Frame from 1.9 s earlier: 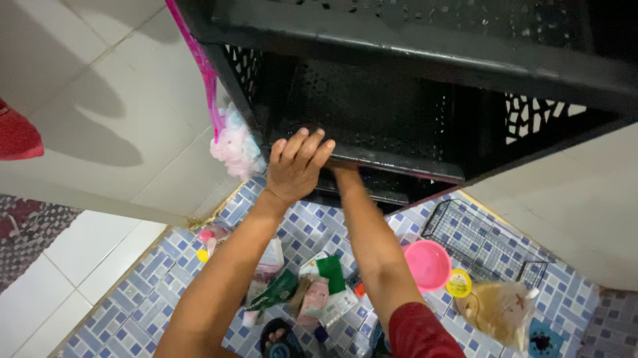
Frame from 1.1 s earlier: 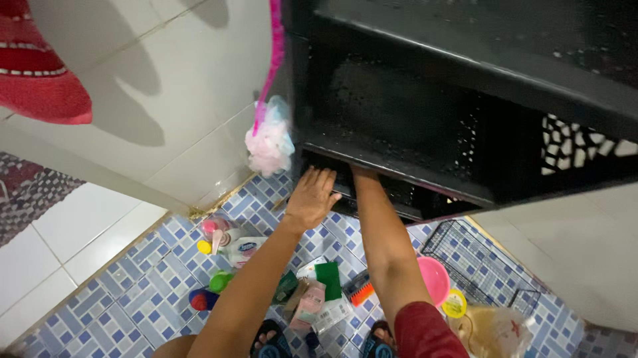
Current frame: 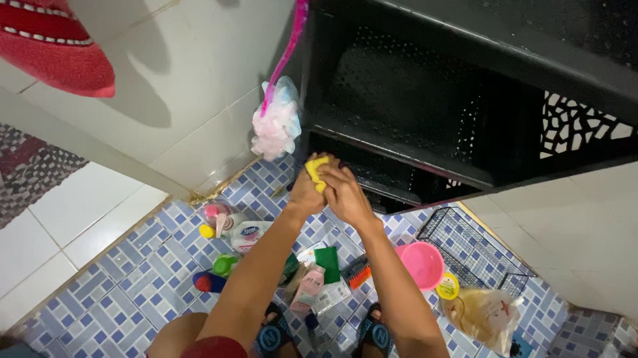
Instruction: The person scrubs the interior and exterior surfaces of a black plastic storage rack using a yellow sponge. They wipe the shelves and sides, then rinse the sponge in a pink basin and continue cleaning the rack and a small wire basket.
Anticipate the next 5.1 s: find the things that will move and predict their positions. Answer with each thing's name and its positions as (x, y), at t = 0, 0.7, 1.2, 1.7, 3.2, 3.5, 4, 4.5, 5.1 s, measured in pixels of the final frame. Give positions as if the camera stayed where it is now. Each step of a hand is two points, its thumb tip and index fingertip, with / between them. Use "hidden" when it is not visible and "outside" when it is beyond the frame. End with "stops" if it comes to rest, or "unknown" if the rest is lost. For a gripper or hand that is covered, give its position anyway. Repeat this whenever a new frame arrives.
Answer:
yellow sponge: (318, 171) (403, 184) hidden hidden (340, 185) (356, 175) (310, 161) (394, 195) (361, 204)
black plastic storage rack: (439, 99) (426, 112) (418, 103) (419, 105) (408, 107) (410, 105) (429, 127) (429, 127) (426, 141)
left hand: (337, 186)/(339, 162) (342, 183)/(336, 159) (339, 182)/(336, 159) (341, 183)/(337, 161) (335, 180)/(334, 156) (329, 180)/(324, 154) (306, 184)/(307, 160) (362, 169)/(355, 123) (379, 154)/(369, 123)
right hand: (330, 186)/(322, 176) (394, 197)/(400, 184) (365, 176)/(368, 175) (397, 153)/(403, 142) (350, 199)/(355, 182) (360, 183)/(362, 171) (310, 184)/(304, 166) (384, 217)/(387, 195) (358, 219)/(361, 205)

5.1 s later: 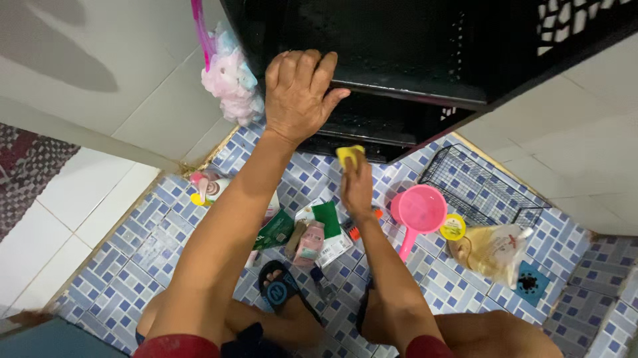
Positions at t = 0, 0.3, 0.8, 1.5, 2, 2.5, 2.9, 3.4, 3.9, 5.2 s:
yellow sponge: (349, 155) (343, 155) (366, 154) hidden hidden hidden hidden hidden hidden hidden
black plastic storage rack: (399, 65) (387, 66) (387, 67) (374, 53) (370, 53) (350, 34) (353, 48) (368, 55) (391, 74) (378, 54)
left hand: (349, 90)/(332, 54) (352, 94)/(334, 59) (352, 94)/(341, 58) (355, 93)/(344, 58) (354, 97)/(345, 60) (356, 91)/(348, 56) (354, 92)/(347, 53) (348, 86)/(341, 49) stops
right hand: (348, 171)/(349, 156) (334, 170)/(337, 154) (362, 169)/(364, 153) (345, 145)/(344, 139) (306, 128)/(315, 108) (333, 101)/(342, 87) (325, 134)/(322, 124) (312, 151)/(316, 135) (376, 173)/(376, 167) (301, 145)/(300, 145)

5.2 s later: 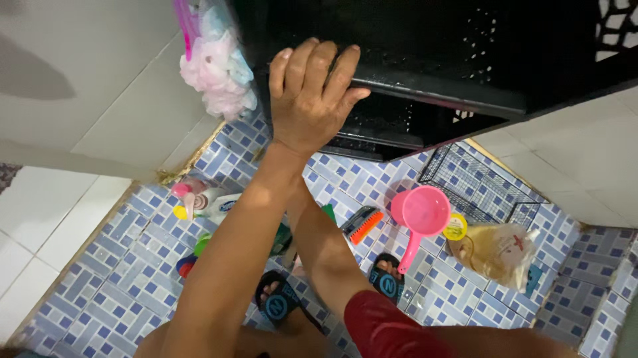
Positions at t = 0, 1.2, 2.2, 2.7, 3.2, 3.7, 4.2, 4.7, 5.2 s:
yellow sponge: hidden (542, 102) outside outside (273, 66) (264, 79) (266, 87) (301, 86) (321, 123)
bath puff with long pink handle: (209, 55) (209, 55) (209, 55) (209, 55) (209, 55) (172, 0) (125, 9) (106, 13) (36, 15)
black plastic storage rack: (414, 65) (495, 15) (414, 6) outside outside outside outside outside outside
left hand: (369, 88)/(354, 49) (369, 92)/(356, 52) (352, 100)/(328, 64) (355, 98)/(329, 60) (204, 124)/(176, 93) outside outside outside outside
right hand: (296, 142)/(295, 142) (538, 113)/(581, 84) outside outside (261, 103)/(238, 82) (288, 96)/(269, 77) (289, 103)/(273, 75) (322, 93)/(319, 78) (345, 128)/(334, 117)

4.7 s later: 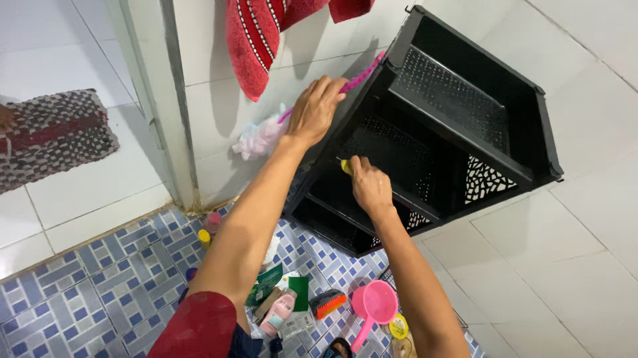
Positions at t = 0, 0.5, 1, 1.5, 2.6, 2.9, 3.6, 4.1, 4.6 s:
yellow sponge: (346, 166) (353, 183) (356, 187) (441, 91) (387, 108) hidden hidden hidden hidden
bath puff with long pink handle: (297, 112) (288, 107) (293, 115) (318, 181) (318, 193) (316, 204) (336, 186) stops
black plastic storage rack: (421, 139) (420, 147) (420, 147) (406, 141) (402, 143) (411, 136) (408, 137) (410, 133) (414, 139)
left hand: (342, 96)/(343, 80) (336, 102)/(339, 95) (345, 99)/(337, 86) (363, 176)/(341, 154) (359, 183)/(340, 170) (359, 185)/(338, 167) (359, 185)/(336, 173) stops
right hand: (354, 172)/(356, 166) (362, 189)/(360, 181) (365, 194)/(364, 183) (428, 104)/(441, 85) (389, 103)/(398, 91) (354, 148)/(361, 140) (366, 131)/(372, 118) (351, 135)/(368, 110) (386, 71)/(397, 47)

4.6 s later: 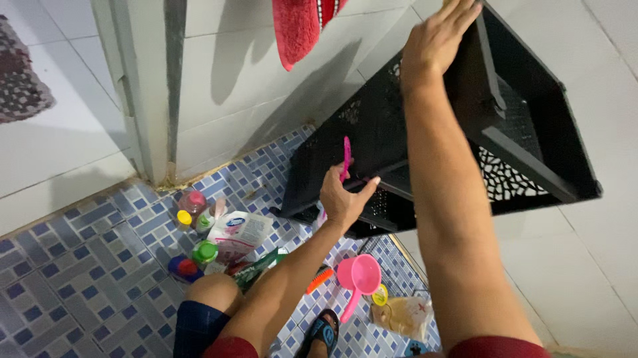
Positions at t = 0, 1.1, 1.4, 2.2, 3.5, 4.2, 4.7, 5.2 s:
yellow sponge: hidden (396, 105) (381, 116) (345, 142) hidden hidden hidden hidden
bath puff with long pink handle: (343, 174) (331, 177) (322, 179) (297, 181) (315, 168) (294, 165) (287, 167) (278, 163)
left hand: (376, 180)/(349, 164) (364, 182)/(338, 173) (343, 185)/(326, 172) (312, 158)/(314, 155) (329, 150)/(331, 152) (304, 138)/(304, 134) (293, 139)/(296, 137) (280, 136)/(285, 134)
right hand: (420, 52)/(439, 26) (387, 134)/(402, 113) (334, 177)/(342, 164) (334, 169)/(343, 154) (322, 182)/(326, 162) (319, 130)/(331, 116) (307, 150)/(317, 138) (289, 167)/(297, 158)

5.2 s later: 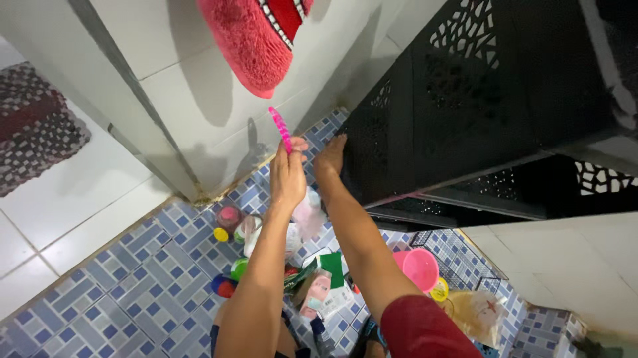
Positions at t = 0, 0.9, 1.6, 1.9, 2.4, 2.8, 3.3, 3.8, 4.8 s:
yellow sponge: hidden hidden (387, 172) (442, 188) (545, 225) (543, 236) (635, 218) (583, 235) hidden
bath puff with long pink handle: (298, 177) (283, 179) (320, 196) (396, 193) (364, 159) (359, 158) (373, 165) (483, 153) hidden
left hand: (293, 147)/(300, 141) (274, 141)/(286, 141) (328, 166)/(337, 162) (414, 165)/(419, 148) (467, 113)/(446, 71) (480, 112)/(457, 68) (456, 125)/(435, 89) (504, 174)/(500, 124) outside
right hand: (321, 163)/(328, 150) (343, 226)/(343, 205) (408, 204)/(400, 186) (453, 218)/(450, 195) (546, 258)/(551, 242) (547, 265)/(551, 253) (622, 250)/(637, 234) (563, 234)/(570, 222) outside

